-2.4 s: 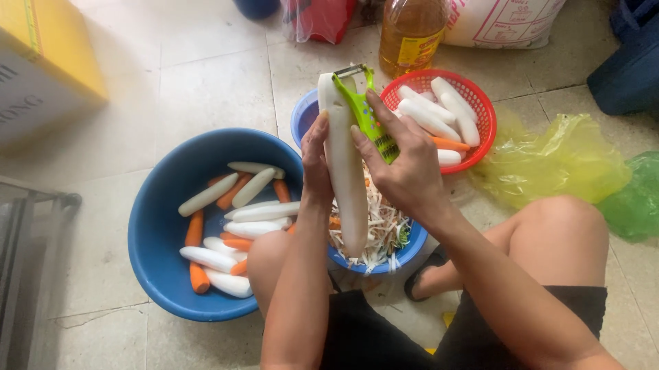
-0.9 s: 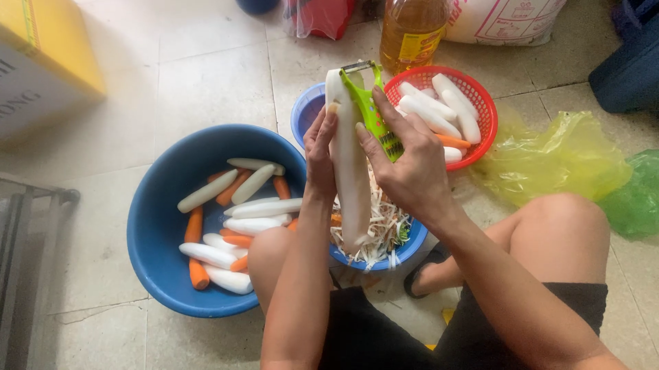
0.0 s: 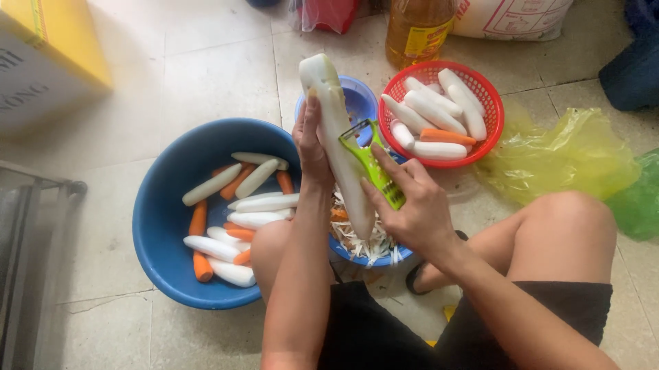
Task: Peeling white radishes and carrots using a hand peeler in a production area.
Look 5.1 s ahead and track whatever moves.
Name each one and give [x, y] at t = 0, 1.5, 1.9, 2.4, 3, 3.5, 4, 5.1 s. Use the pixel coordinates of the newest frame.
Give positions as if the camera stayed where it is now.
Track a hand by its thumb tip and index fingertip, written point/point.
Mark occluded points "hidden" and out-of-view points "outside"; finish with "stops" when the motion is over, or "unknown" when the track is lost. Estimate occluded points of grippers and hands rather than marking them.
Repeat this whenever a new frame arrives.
green hand peeler: [374, 165] [404, 202] [372, 111] [366, 151] [401, 199] [374, 108] [387, 252] [371, 134]
large white radish: [339, 147] [320, 136] [350, 160] [341, 152] [322, 141] [349, 161] [311, 134] [345, 153]
left hand: [307, 101]/[328, 93] [271, 97]/[303, 89] [322, 110]/[349, 93] [317, 102]/[339, 95] [274, 98]/[313, 95] [324, 108]/[352, 97] [264, 94]/[299, 90] [323, 103]/[344, 98]
right hand: [370, 189]/[377, 145] [397, 222]/[402, 180] [360, 137]/[375, 86] [363, 177]/[369, 131] [394, 221]/[399, 177] [363, 134]/[378, 82] [386, 266]/[387, 226] [366, 164]/[376, 117]

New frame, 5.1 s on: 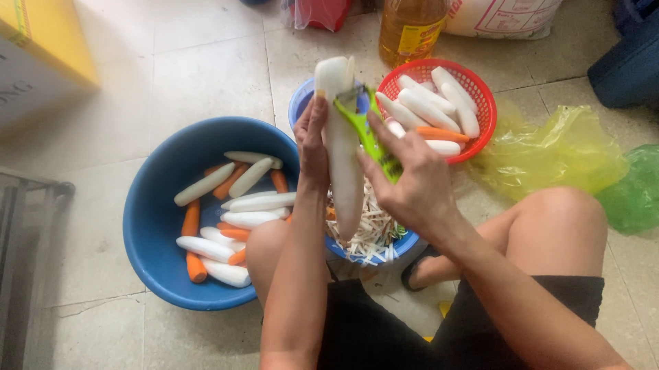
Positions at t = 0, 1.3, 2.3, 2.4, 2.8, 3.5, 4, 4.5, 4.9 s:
green hand peeler: [368, 131] [366, 181] [399, 200] [399, 198] [387, 190] [379, 185] [400, 171] [408, 141] [401, 134]
large white radish: [341, 149] [325, 135] [143, 201] [134, 190] [184, 189] [260, 244] stops
tapered orange carrot: [279, 182] [279, 182] [279, 182] [279, 182] [279, 182] [273, 153] [270, 128] [375, 156] [374, 154]
left hand: [317, 99]/[339, 94] [302, 93]/[330, 89] [203, 197]/[174, 188] [221, 210]/[201, 186] [270, 197]/[263, 194] [278, 157]/[265, 155] [243, 106]/[252, 98] [351, 97]/[386, 94] [354, 100]/[378, 94]
right hand: [362, 161]/[372, 113] [361, 202]/[366, 156] [397, 213]/[401, 192] [397, 210]/[402, 189] [385, 202]/[387, 182] [377, 197]/[379, 176] [399, 191]/[402, 163] [396, 163]/[414, 119] [390, 158]/[404, 113]

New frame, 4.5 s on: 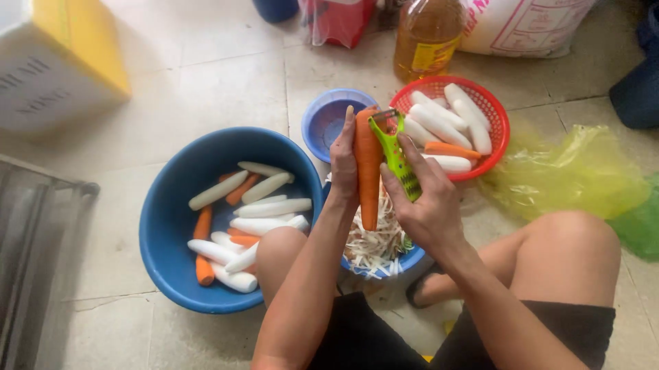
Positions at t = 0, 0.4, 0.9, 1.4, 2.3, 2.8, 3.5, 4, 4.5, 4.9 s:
green hand peeler: [395, 154] [389, 147] [402, 194] [382, 153] [388, 139] [398, 198] [372, 177] [386, 161] [375, 188] [390, 190]
tapered orange carrot: [368, 168] [368, 166] [346, 144] [360, 150] [360, 159] [333, 135] [349, 145] [356, 152] [347, 143] [344, 145]
left hand: [345, 112]/[378, 110] [347, 114]/[371, 109] [311, 98]/[347, 97] [333, 102]/[358, 90] [337, 105]/[367, 98] [296, 93]/[334, 86] [323, 101]/[347, 85] [327, 103]/[362, 97] [320, 100]/[345, 89] [310, 100]/[351, 97]
right hand: [384, 175]/[402, 133] [378, 169]/[393, 128] [394, 215]/[403, 174] [375, 181]/[385, 137] [375, 163]/[392, 118] [388, 222]/[396, 182] [368, 200]/[376, 158] [377, 183]/[392, 139] [371, 206]/[379, 162] [383, 211]/[392, 170]

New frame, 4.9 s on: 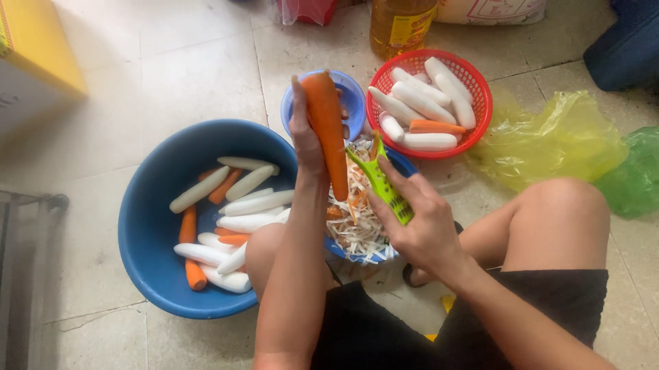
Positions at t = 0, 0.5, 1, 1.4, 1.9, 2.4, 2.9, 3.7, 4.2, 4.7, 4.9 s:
green hand peeler: [379, 180] [372, 123] [385, 190] [369, 128] [376, 226] [370, 126] [371, 224] [367, 123] [380, 186] [363, 128] [369, 205]
tapered orange carrot: [328, 135] [347, 146] [321, 126] [348, 150] [310, 122] [347, 144] [313, 120] [345, 141] [322, 129] [346, 145] [326, 126]
left hand: [287, 89]/[331, 83] [320, 96]/[350, 78] [276, 85]/[319, 78] [321, 100]/[351, 83] [263, 84]/[303, 71] [317, 95]/[346, 81] [273, 84]/[310, 72] [316, 91]/[345, 82] [278, 86]/[320, 80] [319, 96]/[343, 83] [291, 89]/[319, 79]
right hand: [374, 202]/[380, 159] [362, 152]/[376, 100] [378, 215]/[385, 172] [361, 152]/[374, 103] [374, 248]/[375, 207] [361, 151]/[375, 101] [368, 241]/[371, 200] [358, 155]/[370, 105] [375, 209]/[380, 167] [356, 156]/[368, 109] [364, 221]/[368, 176]

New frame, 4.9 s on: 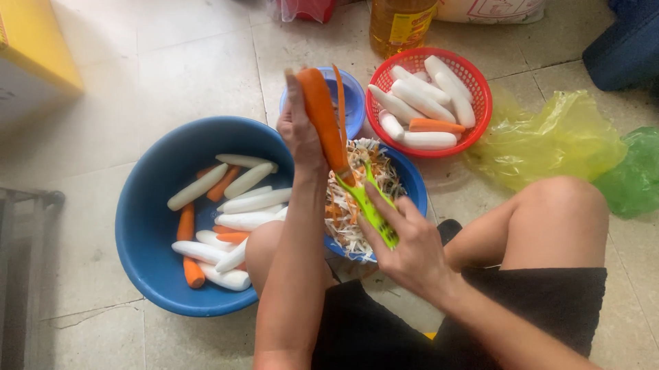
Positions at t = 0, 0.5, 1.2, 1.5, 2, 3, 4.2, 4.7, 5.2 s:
green hand peeler: [369, 206] [369, 146] [371, 229] [384, 184] [369, 124] [370, 127] [373, 213] [398, 204] [389, 192]
tapered orange carrot: [326, 125] [341, 141] [318, 123] [324, 132] [345, 147] [346, 144] [333, 129] [188, 142] [236, 206]
left hand: [292, 88]/[320, 79] [305, 90]/[343, 87] [283, 81]/[313, 71] [288, 87]/[327, 84] [319, 93]/[343, 81] [317, 92]/[347, 82] [303, 85]/[332, 80] [134, 132]/[175, 111] [240, 202]/[226, 201]
right hand: [364, 222]/[369, 177] [362, 170]/[373, 123] [370, 245]/[373, 205] [378, 205]/[387, 163] [359, 152]/[374, 104] [359, 151]/[375, 103] [368, 228]/[374, 186] [392, 215]/[400, 193] [387, 205]/[390, 183]

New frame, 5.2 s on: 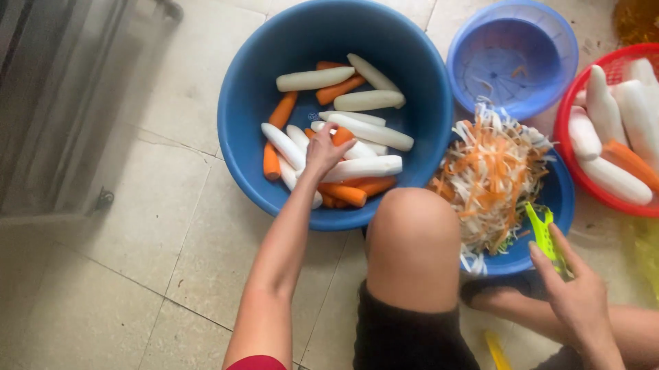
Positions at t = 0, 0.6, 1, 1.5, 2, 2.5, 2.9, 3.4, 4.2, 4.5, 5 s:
green hand peeler: [546, 238] [514, 213] [507, 211] [653, 265] outside [592, 359] outside [588, 347] outside outside outside
tapered orange carrot: [341, 136] [376, 123] stops
blunt orange carrot: [340, 89] [335, 75] [338, 80] [532, 72] outside [626, 146] outside [643, 153] outside [653, 175] outside
left hand: [354, 139]/[338, 127] [334, 85]/[311, 80] [341, 87]/[322, 74] outside/[561, 3] outside [608, 60]/[657, 86] outside [638, 69]/outside outside [634, 81]/outside outside
right hand: [533, 252]/[552, 227] [508, 232]/[521, 204] [502, 234]/[517, 205] [625, 290]/outside outside outside/[620, 331] outside [567, 364]/[617, 319] [628, 320]/outside [639, 344]/outside outside

